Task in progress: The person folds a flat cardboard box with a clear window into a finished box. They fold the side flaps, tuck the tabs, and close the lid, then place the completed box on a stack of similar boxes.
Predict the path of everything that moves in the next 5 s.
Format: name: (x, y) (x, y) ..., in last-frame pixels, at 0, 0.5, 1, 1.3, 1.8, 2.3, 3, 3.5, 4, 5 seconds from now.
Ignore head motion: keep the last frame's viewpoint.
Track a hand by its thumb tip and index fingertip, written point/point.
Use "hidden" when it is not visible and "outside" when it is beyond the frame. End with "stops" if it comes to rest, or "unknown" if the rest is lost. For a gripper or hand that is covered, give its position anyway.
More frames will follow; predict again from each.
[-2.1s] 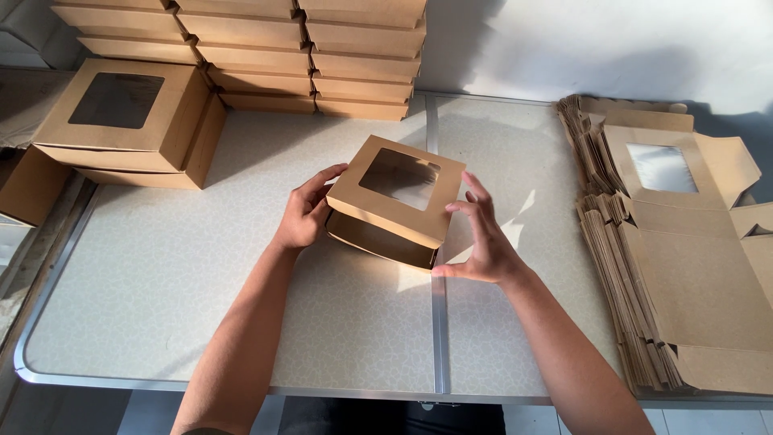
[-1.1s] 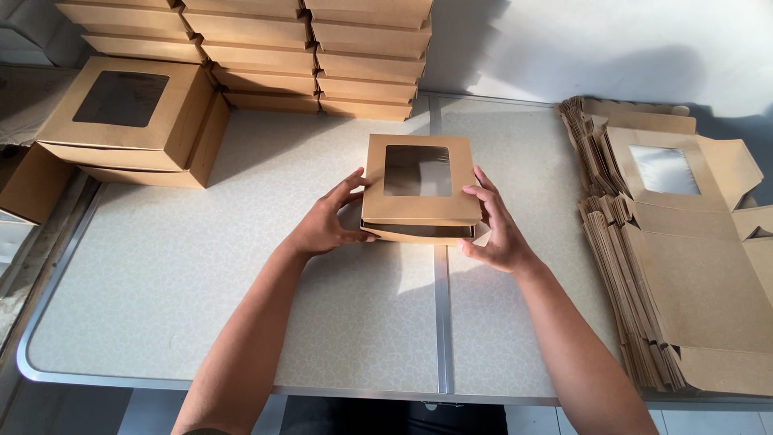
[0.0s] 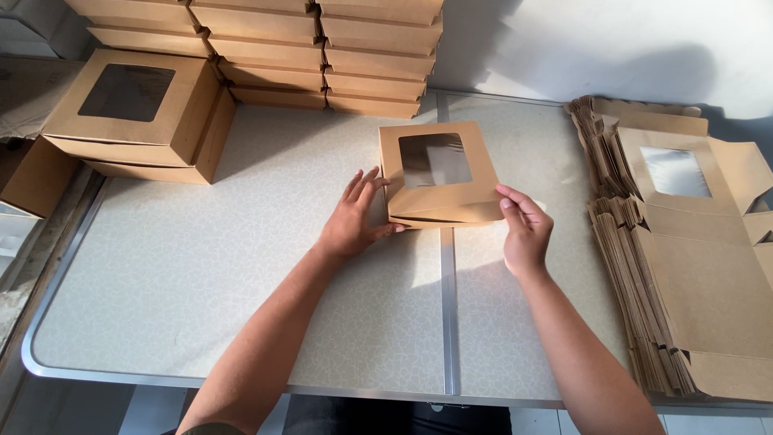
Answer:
brown cardboard box with clear window: (440, 173) (438, 171) (435, 170) (435, 171) (441, 173) (431, 173) (414, 187) stops
left hand: (401, 231)/(389, 182) (408, 231)/(393, 180) (401, 226)/(387, 182) (399, 225)/(388, 182) (408, 239)/(396, 181) (393, 210)/(370, 163) (366, 214)/(334, 153) (364, 205)/(335, 145) (366, 194)/(344, 144) (363, 192)/(343, 146)
right hand: (504, 201)/(500, 185) (503, 199)/(504, 184) (489, 206)/(493, 189) (482, 213)/(490, 196) (499, 207)/(507, 191) (497, 206)/(498, 197) (461, 233)/(491, 187) (457, 240)/(488, 181) (447, 247)/(482, 177) (445, 249)/(480, 178)

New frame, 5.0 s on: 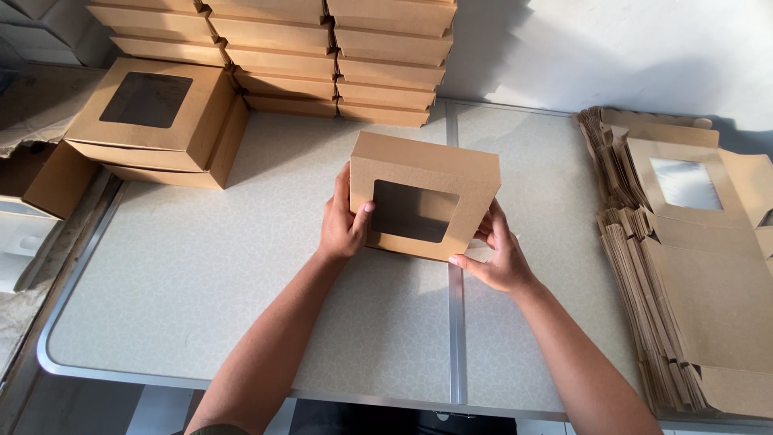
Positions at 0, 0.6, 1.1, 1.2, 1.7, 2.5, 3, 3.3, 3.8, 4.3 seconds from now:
brown cardboard box with clear window: (422, 197) (421, 197) (432, 196) (441, 200) (452, 215) (446, 198) (437, 194) (436, 195) (417, 187) (414, 187)
left hand: (373, 200)/(355, 155) (374, 201)/(354, 158) (378, 213)/(358, 165) (385, 219)/(363, 168) (396, 241)/(378, 208) (396, 224)/(372, 173) (394, 216)/(364, 162) (389, 215)/(373, 176) (375, 194)/(370, 181) (373, 193)/(366, 184)
right hand: (454, 258)/(490, 188) (456, 256)/(492, 189) (465, 249)/(498, 195) (468, 247)/(508, 197) (487, 242)/(530, 218) (481, 231)/(509, 191) (474, 238)/(505, 192) (474, 241)/(507, 194) (463, 252)/(488, 198) (459, 257)/(476, 202)

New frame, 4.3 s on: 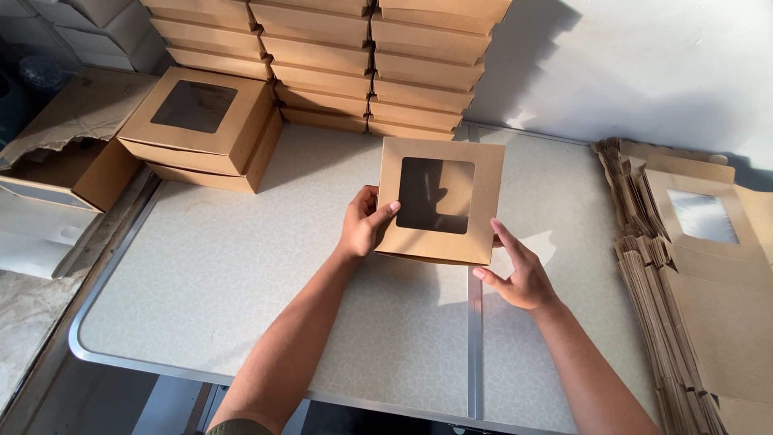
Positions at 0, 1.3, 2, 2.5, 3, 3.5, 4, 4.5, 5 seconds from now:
brown cardboard box with clear window: (440, 201) (444, 197) (443, 195) (444, 198) (448, 195) (390, 185) (218, 127) (154, 115) (158, 105)
left hand: (399, 204)/(392, 195) (381, 193)/(392, 202) (393, 204)/(396, 218) (383, 196)/(393, 215) (384, 196)/(393, 215) (397, 211)/(399, 217) (402, 206)/(403, 217) (396, 211)/(400, 224) (399, 212)/(402, 224)
right hand: (479, 271)/(499, 218) (491, 261)/(499, 224) (497, 259)/(505, 224) (497, 261)/(505, 226) (496, 259)/(505, 224) (448, 251)/(456, 210) (272, 190)/(280, 148) (205, 169)/(206, 134) (207, 170)/(205, 129)

